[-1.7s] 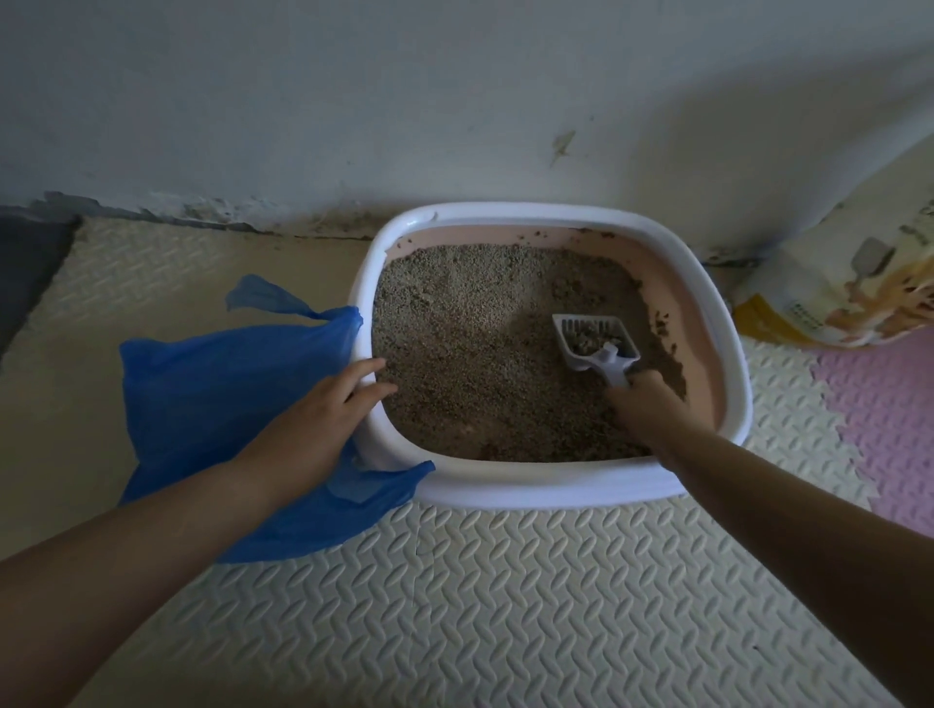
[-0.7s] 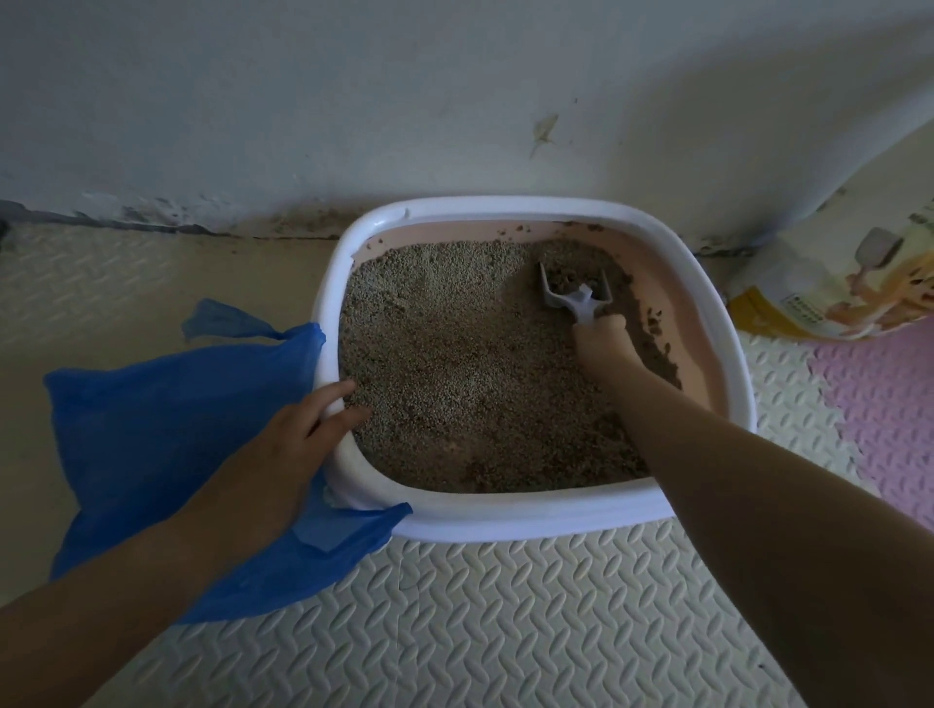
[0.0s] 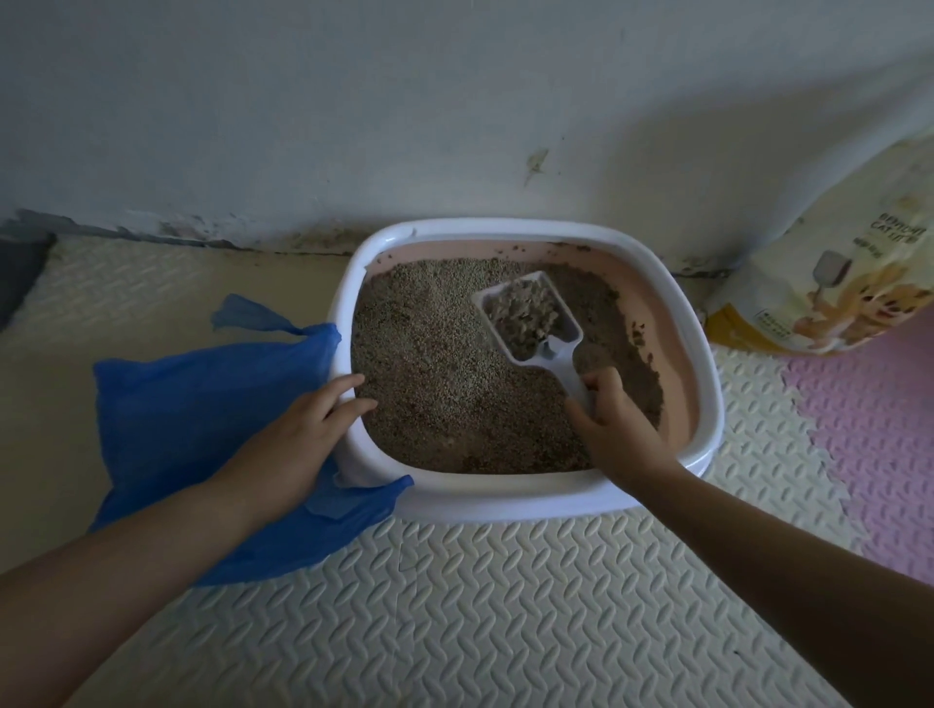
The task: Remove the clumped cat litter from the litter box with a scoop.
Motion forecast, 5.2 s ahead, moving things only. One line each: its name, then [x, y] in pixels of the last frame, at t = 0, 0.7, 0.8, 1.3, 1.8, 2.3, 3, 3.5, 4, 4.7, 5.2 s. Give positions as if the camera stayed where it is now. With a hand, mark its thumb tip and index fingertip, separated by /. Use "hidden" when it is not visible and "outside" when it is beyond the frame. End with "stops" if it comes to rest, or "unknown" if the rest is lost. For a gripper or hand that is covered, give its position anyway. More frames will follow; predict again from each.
gray slotted litter scoop: [540, 336] [511, 332] [498, 336] [501, 335] [490, 352] [481, 356] [483, 359] [465, 357] [318, 406] [295, 444] [258, 411]
blue plastic bag: [216, 431] [216, 431] [216, 431] [216, 431] [216, 431] [216, 431] [216, 431] [212, 443] [212, 484] [188, 498] [205, 483]
left hand: [303, 448]/[372, 401] [295, 443]/[373, 399] [298, 441]/[373, 397] [300, 442]/[374, 396] [302, 441]/[375, 397] [300, 444]/[374, 399] [300, 442]/[373, 396] [279, 440]/[330, 370] [153, 456]/[158, 363] [142, 459]/[127, 342] [157, 443]/[142, 358]
right hand: [565, 398]/[581, 396] [534, 399]/[550, 396] [533, 400]/[547, 397] [533, 397]/[544, 394] [524, 404]/[541, 407] [522, 407]/[540, 405] [528, 410]/[543, 406] [513, 408]/[524, 389] [395, 430]/[394, 407] [372, 450]/[360, 429] [332, 420]/[321, 397]

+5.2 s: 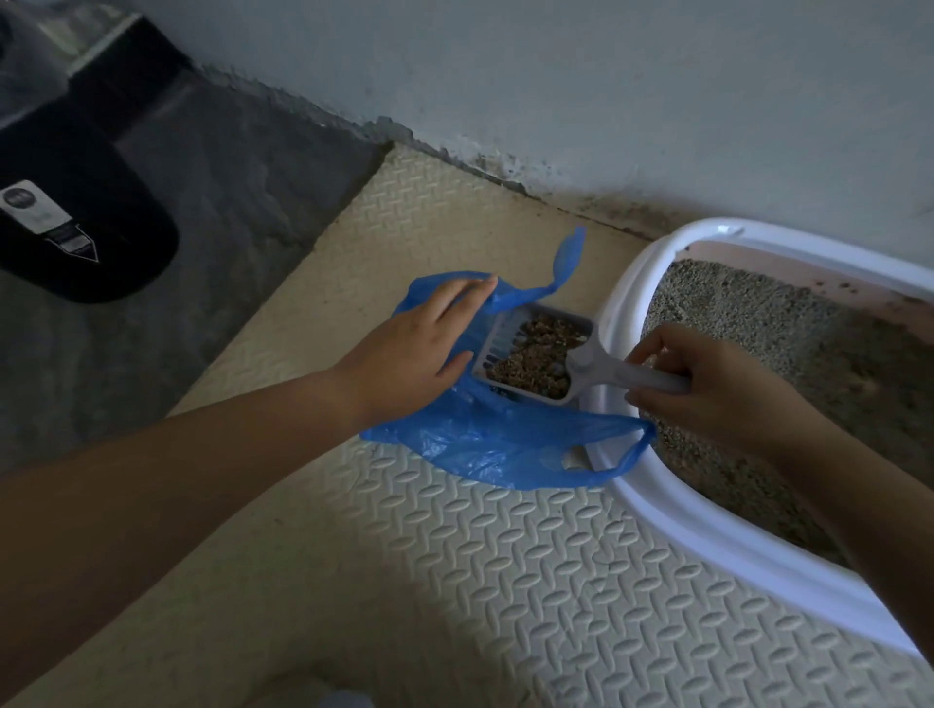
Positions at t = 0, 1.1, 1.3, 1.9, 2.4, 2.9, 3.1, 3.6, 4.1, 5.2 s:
gray slotted litter scoop: [563, 361] [522, 353] [516, 348] [517, 351] [515, 374] [524, 357] [527, 360] [577, 371] [782, 401] [707, 376]
blue plastic bag: [489, 401] [476, 398] [477, 398] [474, 396] [474, 402] [474, 402] [474, 401] [472, 406] [503, 419] [517, 397]
left hand: [472, 352]/[493, 275] [433, 378]/[462, 286] [430, 379]/[459, 284] [426, 373]/[459, 280] [432, 381]/[462, 287] [432, 380]/[462, 285] [432, 379]/[463, 284] [460, 369]/[487, 274] [583, 392]/[602, 322] [656, 415]/[654, 326]
right hand: [627, 398]/[635, 374] [580, 357]/[571, 334] [572, 356]/[560, 336] [575, 373]/[550, 358] [579, 391]/[549, 380] [586, 393]/[560, 389] [593, 394]/[576, 383] [693, 379]/[690, 369] [921, 460]/[932, 449] [763, 401]/[745, 402]

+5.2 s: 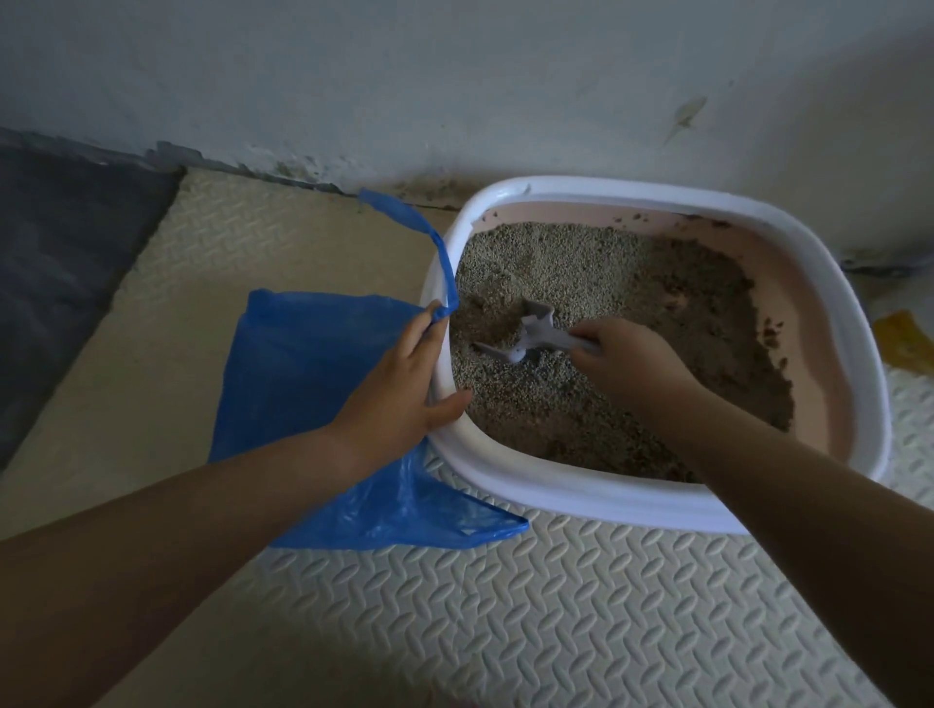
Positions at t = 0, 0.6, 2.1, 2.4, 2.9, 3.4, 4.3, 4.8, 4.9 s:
gray slotted litter scoop: [525, 334] [540, 302] [618, 376] [561, 347] [579, 314] [569, 323] [531, 282] [608, 288] [614, 293]
right hand: [574, 344]/[564, 349] [601, 353]/[608, 356] [677, 388]/[678, 407] [612, 376]/[622, 378] [637, 372]/[643, 362] [625, 367]/[630, 374] [561, 313]/[570, 315] [653, 354]/[653, 344] [671, 357]/[670, 344]

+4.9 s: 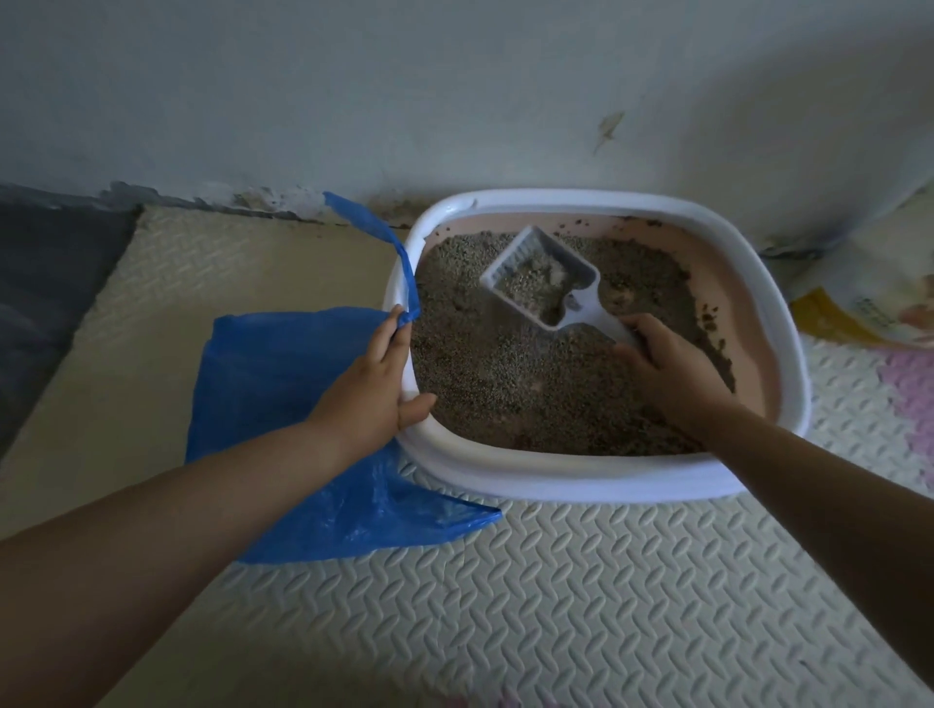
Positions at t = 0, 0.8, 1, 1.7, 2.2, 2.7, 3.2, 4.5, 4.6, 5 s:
gray slotted litter scoop: [559, 290] [592, 322] [583, 343] [481, 309] [516, 284] [544, 318] [526, 353] [522, 335] [529, 324] [569, 325]
blue plastic bag: [304, 418] [306, 414] [307, 414] [305, 425] [304, 424] [301, 419] [298, 425] [285, 427] stops
right hand: [615, 344]/[614, 333] [654, 357]/[652, 350] [647, 369]/[642, 371] [527, 316]/[526, 320] [570, 316]/[564, 297] [612, 349]/[599, 322] [585, 342]/[566, 341] [588, 363]/[572, 336] [592, 360]/[577, 333] [625, 375]/[621, 362]

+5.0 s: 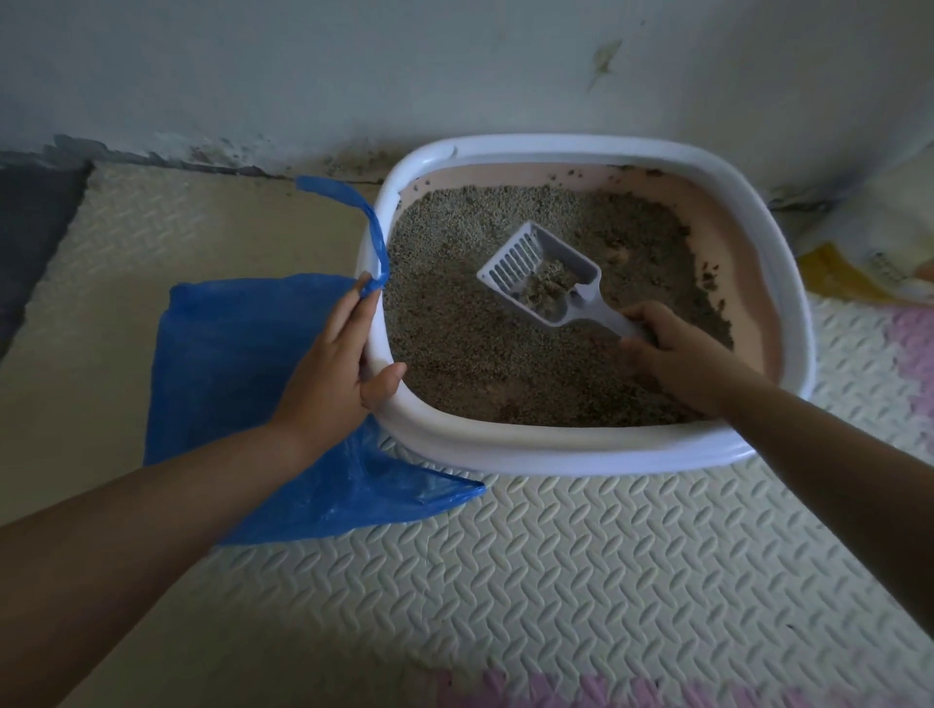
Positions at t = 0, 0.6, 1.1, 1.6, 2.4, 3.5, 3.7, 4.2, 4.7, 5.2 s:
gray slotted litter scoop: [559, 288] [652, 312] [683, 312] [699, 284] [690, 341] [500, 389] [479, 384] [535, 294] [545, 283] [517, 284]
left hand: [401, 361]/[378, 279] [398, 357]/[385, 295] [512, 388]/[498, 402] [509, 393]/[480, 417] [509, 393]/[483, 416] [488, 367]/[468, 389] [441, 378]/[435, 346] [430, 391]/[374, 304] [433, 388]/[388, 284] [338, 383]/[354, 326]
right hand: [618, 340]/[614, 327] [715, 292]/[712, 286] [745, 280]/[734, 263] [755, 239]/[736, 226] [728, 308]/[701, 299] [533, 389]/[526, 388] [529, 387]/[527, 386] [594, 331]/[584, 332] [605, 330]/[594, 329] [580, 325]/[571, 323]

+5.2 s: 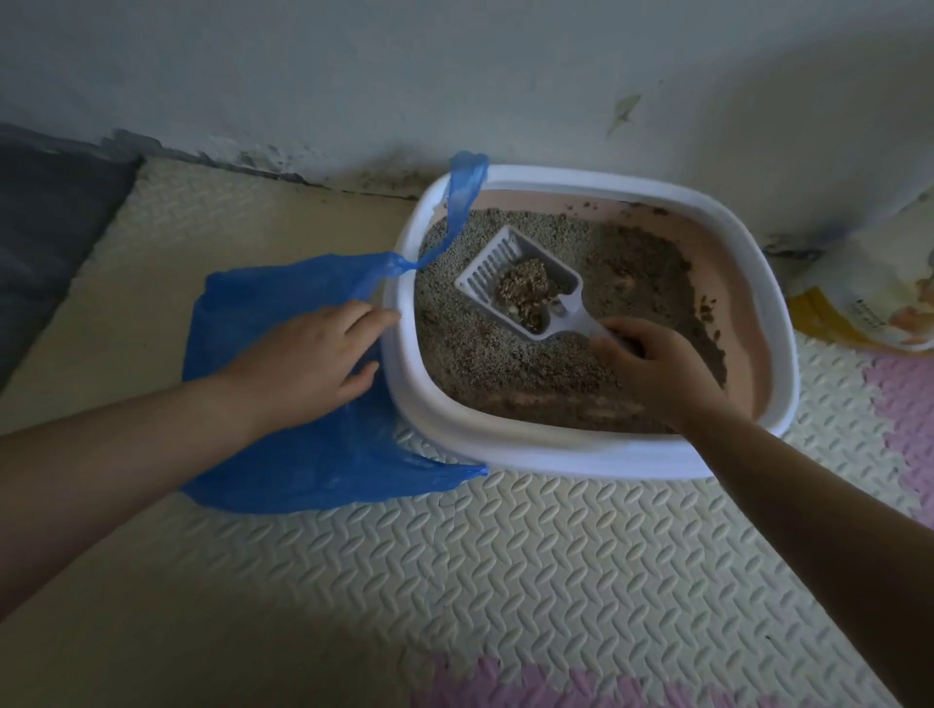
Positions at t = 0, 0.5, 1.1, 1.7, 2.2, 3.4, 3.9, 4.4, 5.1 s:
gray slotted litter scoop: [537, 296] [429, 356] [365, 345] [302, 357] [312, 364] [614, 365] [670, 332] hidden hidden
blue plastic bag: [299, 387] [310, 392] [304, 387] [299, 397] [292, 398] [293, 366] stops
left hand: [369, 372]/[387, 322] [242, 347]/[283, 264] [207, 377]/[207, 390] [215, 402]/[214, 428] [221, 406]/[215, 436] [433, 339]/[428, 295] [505, 356]/[500, 339] unknown
right hand: [591, 337]/[583, 335] [495, 369]/[485, 371] [421, 335]/[417, 337] [354, 330]/[357, 319] [387, 347]/[372, 334] [671, 381]/[667, 358] [738, 327]/[719, 310] unknown

